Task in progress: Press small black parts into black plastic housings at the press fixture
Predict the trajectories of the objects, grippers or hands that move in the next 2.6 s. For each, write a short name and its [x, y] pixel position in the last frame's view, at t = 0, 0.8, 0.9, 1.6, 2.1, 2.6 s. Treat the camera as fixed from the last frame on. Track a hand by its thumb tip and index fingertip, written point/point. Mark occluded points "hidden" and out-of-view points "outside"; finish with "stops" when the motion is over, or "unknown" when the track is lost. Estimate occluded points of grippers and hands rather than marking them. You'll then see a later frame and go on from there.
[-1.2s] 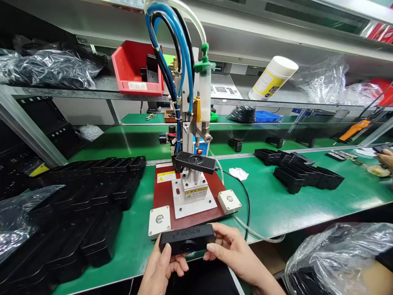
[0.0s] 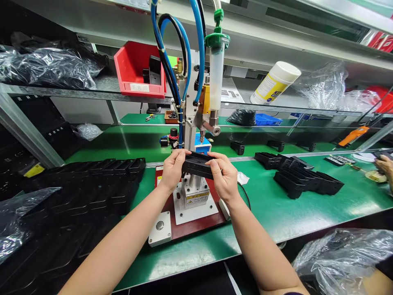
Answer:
black plastic housing: [198, 163] [198, 164] [199, 164] [202, 184] [207, 225] [208, 222]
left hand: [182, 151]/[190, 155] [183, 154]/[190, 149] [183, 154]/[190, 151] [178, 182]/[186, 163] [187, 233]/[197, 212] [195, 242]/[196, 216]
right hand: [213, 161]/[206, 165] [217, 160]/[209, 149] [217, 160]/[210, 148] [232, 169]/[220, 159] [239, 240]/[224, 200] [225, 189]/[213, 192]

